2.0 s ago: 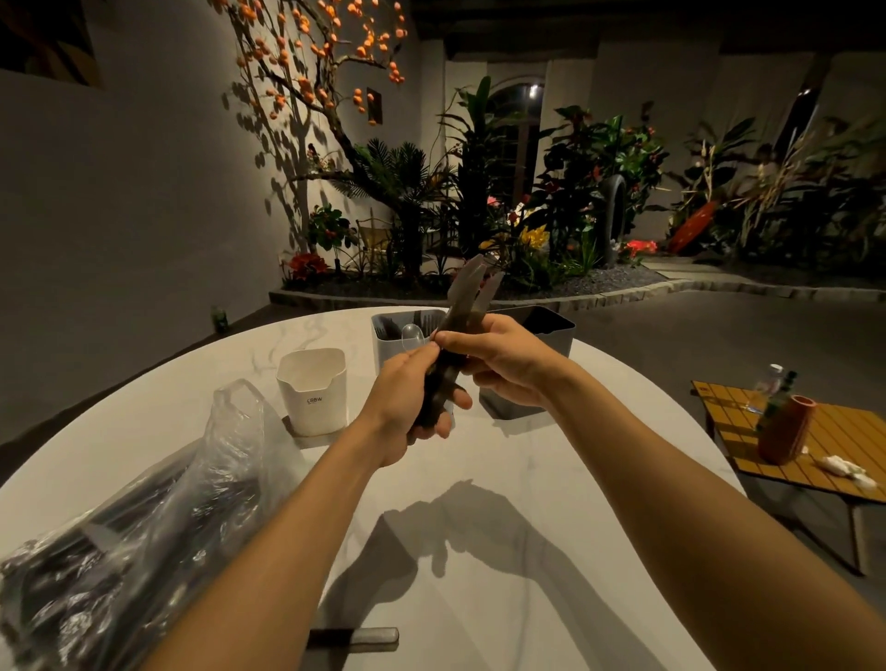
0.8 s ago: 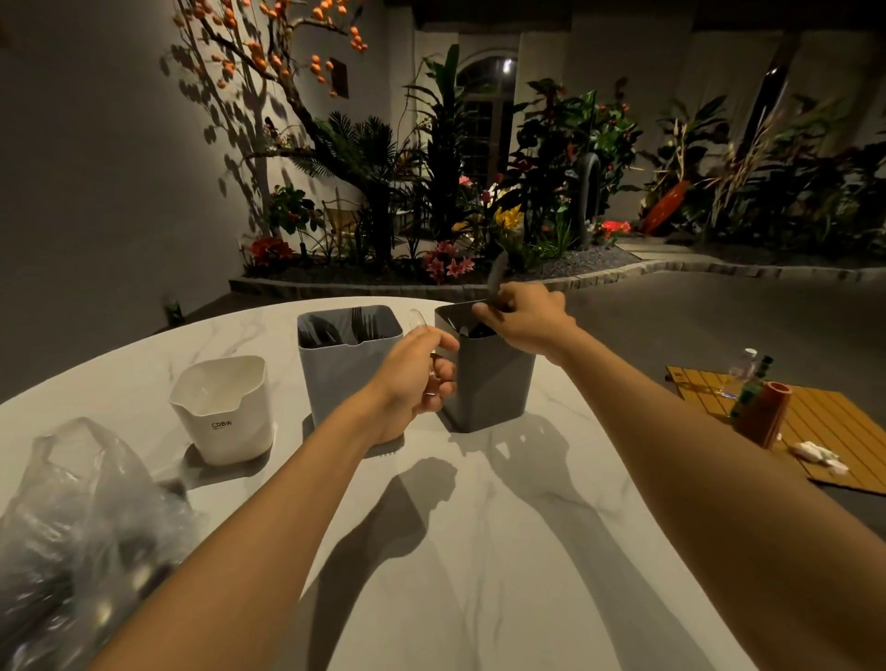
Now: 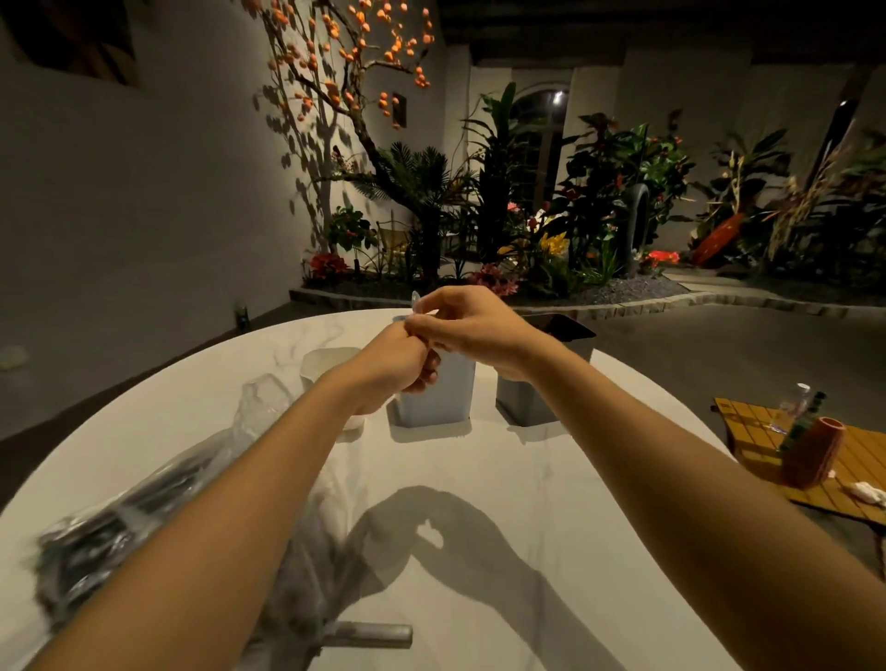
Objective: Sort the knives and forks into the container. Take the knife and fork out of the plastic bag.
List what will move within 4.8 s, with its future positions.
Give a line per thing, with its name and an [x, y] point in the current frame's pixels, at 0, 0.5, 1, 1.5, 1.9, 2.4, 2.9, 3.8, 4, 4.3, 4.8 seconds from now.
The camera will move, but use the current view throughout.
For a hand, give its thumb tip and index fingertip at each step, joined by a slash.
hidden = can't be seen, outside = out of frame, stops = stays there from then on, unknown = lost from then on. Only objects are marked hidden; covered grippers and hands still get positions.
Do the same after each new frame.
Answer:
clear plastic bag of cutlery: [166, 512] [166, 512] [166, 512] [166, 512] [259, 541] [258, 514] [249, 512] [247, 540] [249, 541] [242, 533] [235, 537]
left hand: [427, 325]/[445, 343] [314, 350]/[314, 329] [304, 373]/[305, 351] [330, 450]/[325, 425] [229, 551]/[253, 548] [182, 612]/[181, 578] [137, 603]/[170, 504] [206, 636]/[215, 545] [217, 631]/[219, 543] [185, 667]/[216, 513] [165, 641]/[220, 508]
right hand: [406, 316]/[411, 313] [332, 340]/[337, 326] [334, 378]/[340, 351] [333, 449]/[334, 453] [295, 525]/[275, 514] [304, 522]/[358, 525] [321, 530]/[331, 512] [260, 591]/[215, 506] [255, 585]/[216, 503] [255, 569]/[234, 504] [272, 568]/[261, 499]

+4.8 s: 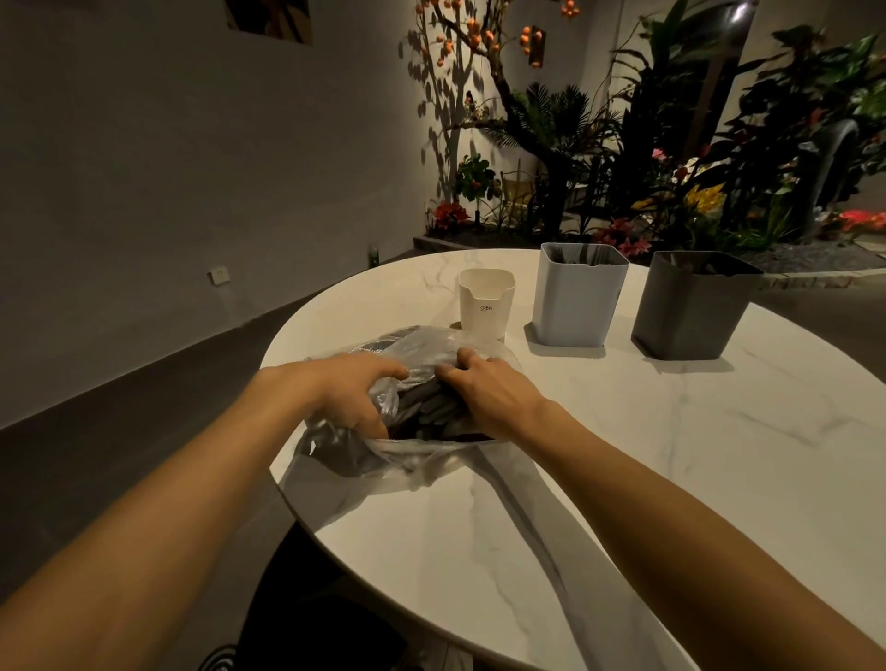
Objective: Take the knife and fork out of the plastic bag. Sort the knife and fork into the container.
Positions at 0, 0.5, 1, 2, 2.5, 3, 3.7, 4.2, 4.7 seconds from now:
clear plastic bag of cutlery: [395, 412] [397, 409] [393, 408] [389, 410] [385, 412] [381, 413] [410, 396] stops
large bunch of dark plastic knives: hidden [417, 423] [411, 423] [417, 414] [433, 379] [455, 341] [472, 308] [523, 296] [566, 248]
left hand: [384, 439]/[410, 368] [386, 426]/[407, 373] [379, 424]/[399, 359] [374, 429]/[394, 359] [388, 406]/[405, 372] [419, 364]/[425, 353] [457, 302]/[453, 300] [501, 275]/[500, 279] [510, 231]/[534, 283]
right hand: [444, 418]/[436, 369] [435, 433]/[416, 373] [434, 423]/[416, 374] [436, 410]/[419, 380] [450, 385]/[437, 369] [453, 362]/[445, 346] [453, 318]/[443, 298] [492, 289]/[483, 279] [555, 296]/[554, 274]

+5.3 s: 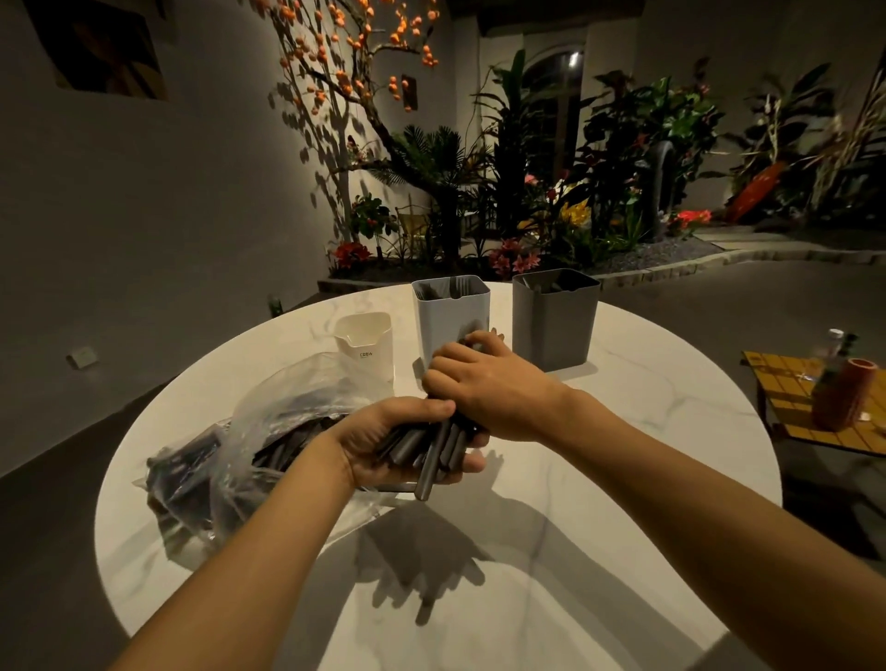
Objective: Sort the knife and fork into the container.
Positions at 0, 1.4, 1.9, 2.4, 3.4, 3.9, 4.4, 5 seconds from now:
large bunch of dark plastic knives: [446, 422] [438, 394] [443, 398] [451, 401] [451, 403] [454, 406] [456, 405] [462, 405]
left hand: [461, 416]/[489, 428] [459, 394]/[470, 394] [463, 402]/[473, 400] [459, 400]/[466, 404] [454, 393]/[463, 395] [464, 404]/[473, 409] [458, 401]/[467, 409] [448, 393]/[462, 400]
right hand: [451, 419]/[427, 388] [454, 373]/[445, 387] [449, 379]/[440, 385] [455, 385]/[445, 394] [454, 375]/[443, 383] [445, 386]/[446, 396] [450, 380]/[445, 385] [459, 378]/[454, 386]

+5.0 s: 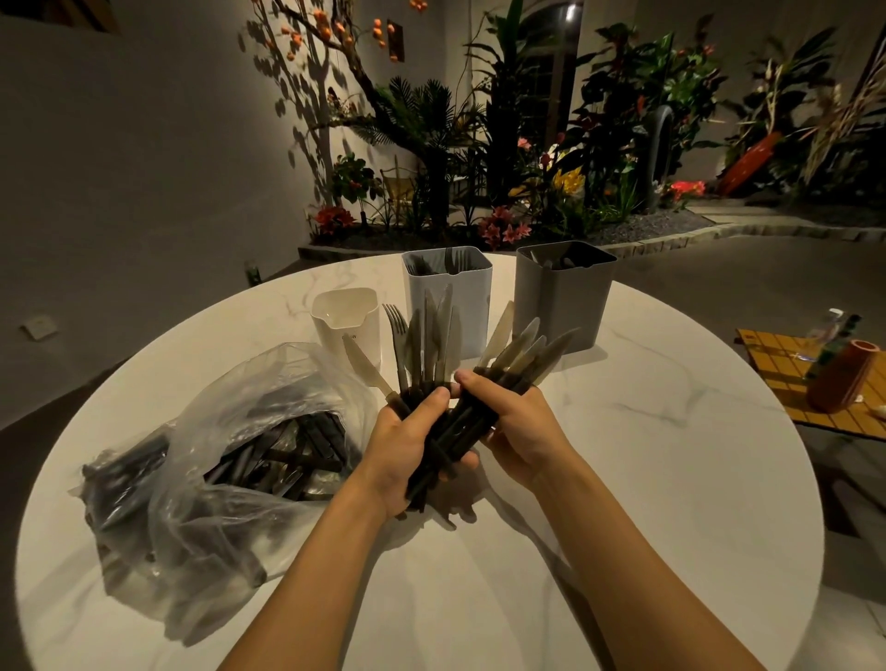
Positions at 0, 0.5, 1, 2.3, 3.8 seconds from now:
large bunch of dark plastic knives: [464, 404] [475, 403] [478, 399] [513, 388] [516, 387]
dark plastic fork: [404, 374] [415, 378] [418, 378] [412, 384] [419, 390]
left hand: [448, 390]/[463, 397] [449, 388]/[472, 407] [455, 392]/[471, 402] [446, 392]/[461, 400] [458, 406]/[453, 411]
right hand: [460, 372]/[454, 381] [459, 377]/[456, 381] [455, 372]/[448, 379] [486, 358]/[478, 370] [493, 354]/[477, 361]

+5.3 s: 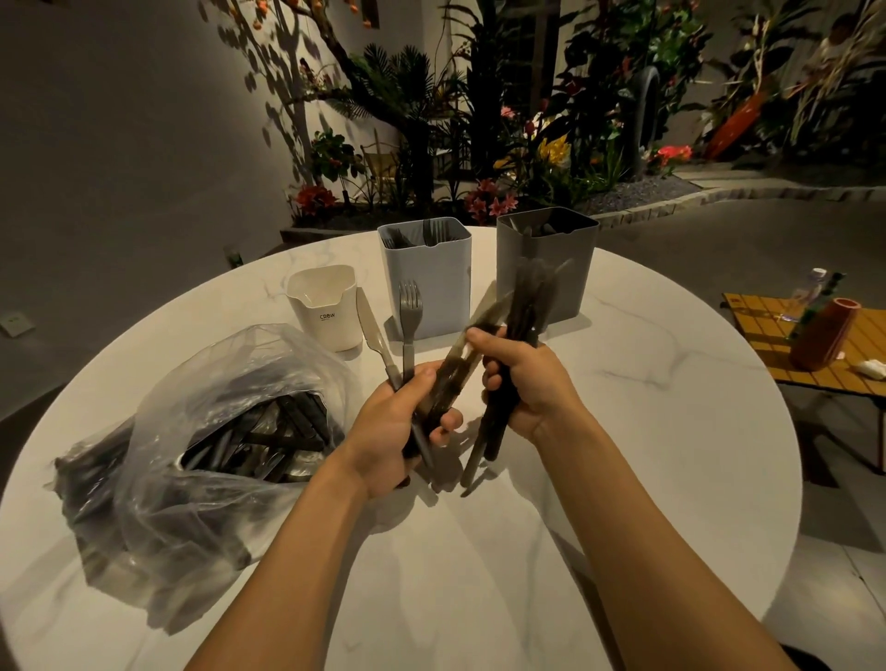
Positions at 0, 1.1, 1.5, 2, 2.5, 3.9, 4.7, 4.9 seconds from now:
large bunch of dark plastic knives: [512, 357] [471, 367] [473, 356] [511, 328] [505, 323] [514, 300] [599, 126] [569, 160]
dark plastic fork: [408, 360] [416, 365] [430, 369] [410, 364] [401, 360] [430, 322] [498, 164] [498, 168]
left hand: [438, 367]/[466, 367] [444, 374]/[447, 377] [448, 392]/[468, 387] [430, 358]/[445, 372] [425, 350]/[443, 355] [450, 314]/[477, 308] [513, 171]/[531, 178] [512, 177]/[527, 186]
right hand: [469, 333]/[473, 346] [413, 350]/[424, 352] [433, 341]/[443, 336] [465, 320]/[463, 316] [452, 324]/[450, 322] [468, 286]/[465, 296] [561, 115]/[565, 134] [541, 156]/[544, 168]

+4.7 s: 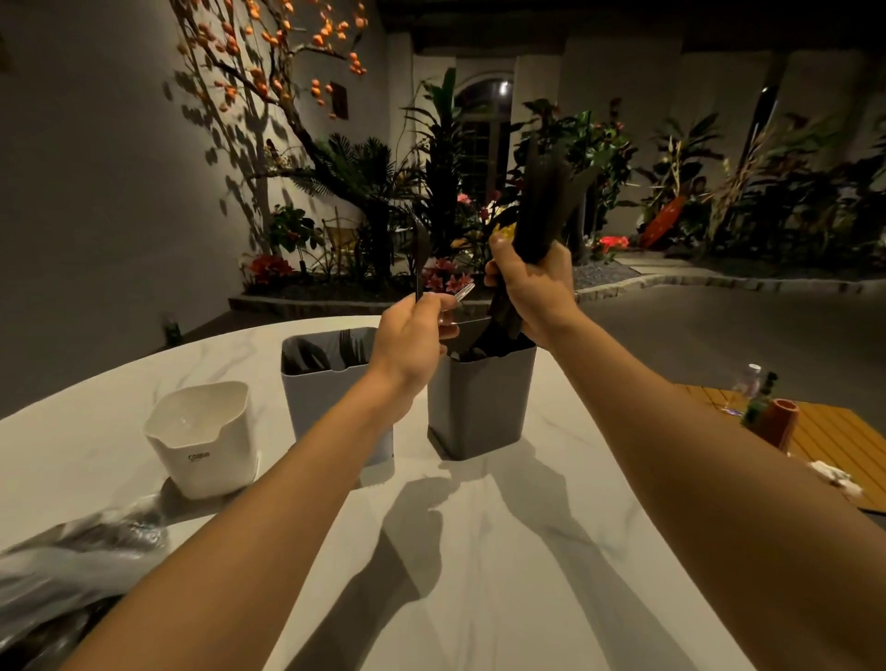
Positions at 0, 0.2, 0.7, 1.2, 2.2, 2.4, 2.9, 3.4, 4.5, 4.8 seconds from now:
large bunch of dark plastic knives: [533, 242] [506, 271] [484, 320] [483, 331] [474, 340] stops
dark plastic fork: [418, 284] [421, 285] [410, 288] [405, 291] [278, 270] [173, 274] [168, 354] [172, 347] [307, 317] hidden
small clear plastic spoon: [460, 295] [461, 297] [443, 305] [436, 303] [345, 305] [268, 298] hidden hidden hidden hidden
left hand: [435, 293]/[457, 299] [436, 297]/[455, 305] [418, 297]/[441, 305] [418, 295]/[435, 311] [301, 286]/[332, 295] [233, 290]/[253, 302] [168, 358]/[179, 357] [183, 352]/[192, 363] [247, 326]/[265, 300] [212, 400]/[236, 416]
right hand: [488, 235]/[495, 254] [471, 271]/[475, 283] [454, 306]/[468, 294] [454, 297]/[488, 288] [374, 292]/[363, 290] [308, 301]/[300, 294] [230, 373]/[228, 359] [207, 364]/[219, 375] [341, 338]/[340, 306] [233, 417]/[234, 416]

